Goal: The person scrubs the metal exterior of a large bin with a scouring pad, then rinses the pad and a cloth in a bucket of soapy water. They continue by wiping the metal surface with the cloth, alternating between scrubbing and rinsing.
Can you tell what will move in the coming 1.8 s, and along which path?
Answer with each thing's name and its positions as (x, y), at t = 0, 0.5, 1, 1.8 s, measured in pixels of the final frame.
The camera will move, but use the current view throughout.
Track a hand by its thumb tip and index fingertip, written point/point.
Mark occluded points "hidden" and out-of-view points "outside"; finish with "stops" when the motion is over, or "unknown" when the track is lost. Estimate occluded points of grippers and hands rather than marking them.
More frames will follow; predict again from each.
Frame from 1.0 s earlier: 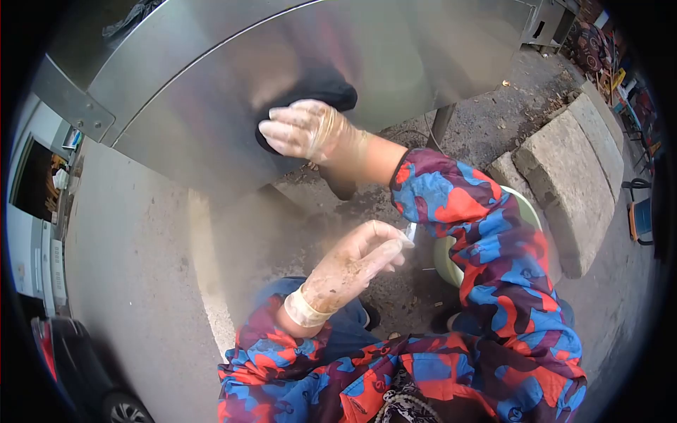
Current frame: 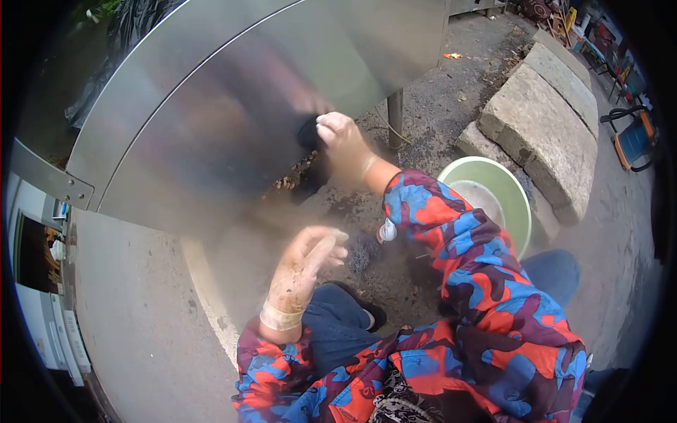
dark cloth: (311, 133) (326, 133) (295, 212) (322, 224)
left hand: (328, 240)/(336, 236) (323, 228)/(329, 224) (266, 229)/(287, 227) (313, 239)/(300, 206)
right hand: (325, 140)/(320, 128) (329, 135)/(347, 118) (284, 173)/(291, 149) (317, 202)/(306, 182)

